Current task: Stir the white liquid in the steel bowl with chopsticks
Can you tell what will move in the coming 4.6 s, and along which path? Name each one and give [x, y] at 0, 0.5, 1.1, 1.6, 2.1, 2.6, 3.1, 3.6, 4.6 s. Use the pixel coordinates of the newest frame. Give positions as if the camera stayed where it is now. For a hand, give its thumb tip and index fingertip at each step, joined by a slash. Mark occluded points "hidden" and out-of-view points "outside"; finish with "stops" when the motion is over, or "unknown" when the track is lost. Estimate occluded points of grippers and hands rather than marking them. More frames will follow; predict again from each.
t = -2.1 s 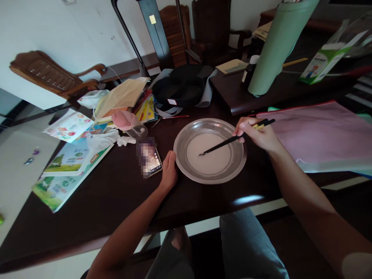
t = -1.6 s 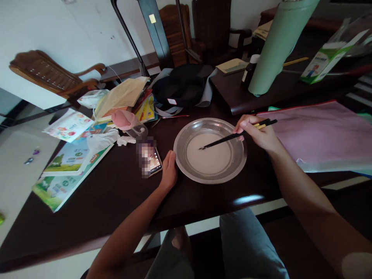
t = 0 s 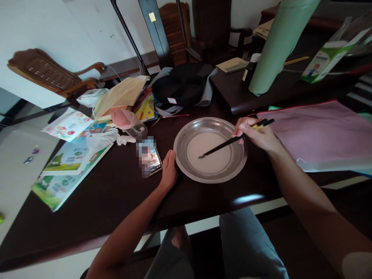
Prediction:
pair of black chopsticks with gold bands: [237, 139] [236, 137] [251, 130] [249, 134] [242, 138] [237, 138] [241, 133] [247, 131] [242, 139]
right hand: [240, 125]/[238, 136] [239, 125]/[237, 135] [252, 113]/[250, 127] [249, 117]/[247, 131] [244, 121]/[243, 133] [240, 125]/[239, 135] [243, 121]/[241, 131] [248, 116]/[246, 129] [243, 123]/[242, 134]

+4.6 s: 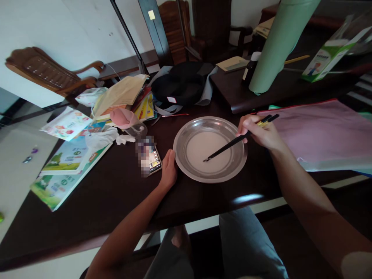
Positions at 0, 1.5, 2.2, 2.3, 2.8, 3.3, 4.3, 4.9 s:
pair of black chopsticks with gold bands: [242, 138] [253, 129] [240, 133] [249, 128] [254, 127] [252, 131] [240, 138] [252, 128]
right hand: [243, 122]/[242, 134] [253, 112]/[251, 127] [243, 120]/[241, 131] [251, 112]/[249, 126] [255, 110]/[253, 126] [252, 113]/[252, 127] [243, 123]/[242, 133] [252, 112]/[250, 126]

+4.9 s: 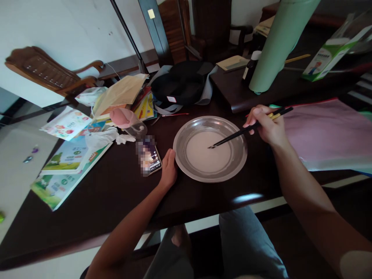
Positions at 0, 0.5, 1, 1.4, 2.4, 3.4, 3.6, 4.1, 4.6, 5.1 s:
pair of black chopsticks with gold bands: [252, 128] [253, 129] [248, 133] [252, 130] [240, 135] [252, 129] [240, 138] [240, 133] [250, 128] [255, 128]
right hand: [252, 111]/[250, 125] [253, 112]/[252, 126] [248, 116]/[248, 130] [251, 114]/[250, 128] [242, 122]/[241, 132] [253, 113]/[251, 127] [242, 122]/[241, 133] [243, 120]/[242, 130] [251, 112]/[249, 125] [256, 109]/[252, 120]

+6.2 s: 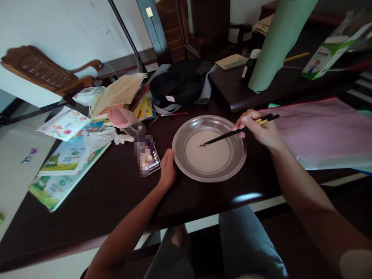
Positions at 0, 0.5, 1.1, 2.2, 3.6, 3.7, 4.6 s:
pair of black chopsticks with gold bands: [241, 130] [245, 128] [251, 130] [248, 128] [245, 134] [238, 135] [241, 131]
right hand: [242, 118]/[242, 128] [247, 113]/[246, 126] [252, 111]/[252, 126] [249, 112]/[248, 125] [245, 118]/[246, 130] [240, 120]/[240, 131] [243, 117]/[242, 129]

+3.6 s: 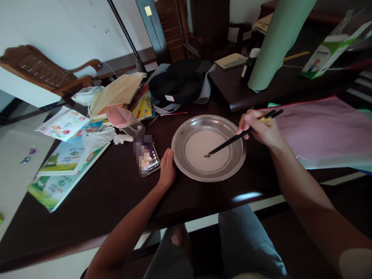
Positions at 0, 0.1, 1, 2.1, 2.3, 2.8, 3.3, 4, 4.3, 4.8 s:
pair of black chopsticks with gold bands: [244, 133] [238, 134] [240, 130] [245, 132] [245, 127] [252, 126] [250, 129] [249, 126] [241, 130] [246, 126]
right hand: [245, 117]/[245, 130] [239, 119]/[240, 130] [242, 117]/[241, 128] [245, 115]/[246, 128] [247, 113]/[246, 125] [252, 108]/[252, 123] [249, 112]/[250, 126] [251, 110]/[250, 123] [243, 117]/[243, 128] [248, 112]/[247, 124]

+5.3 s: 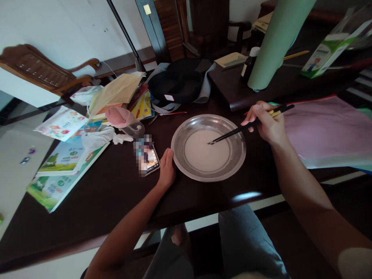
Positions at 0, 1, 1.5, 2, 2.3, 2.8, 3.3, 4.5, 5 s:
pair of black chopsticks with gold bands: [252, 125] [248, 129] [242, 132] [240, 128] [240, 132] [240, 129] [247, 126] [238, 131] [239, 128]
right hand: [253, 107]/[251, 122] [249, 111]/[248, 125] [245, 114]/[244, 127] [245, 113]/[243, 125] [244, 114]/[243, 127] [243, 115]/[242, 126] [248, 111]/[247, 124] [242, 116]/[241, 128] [242, 115]/[240, 127]

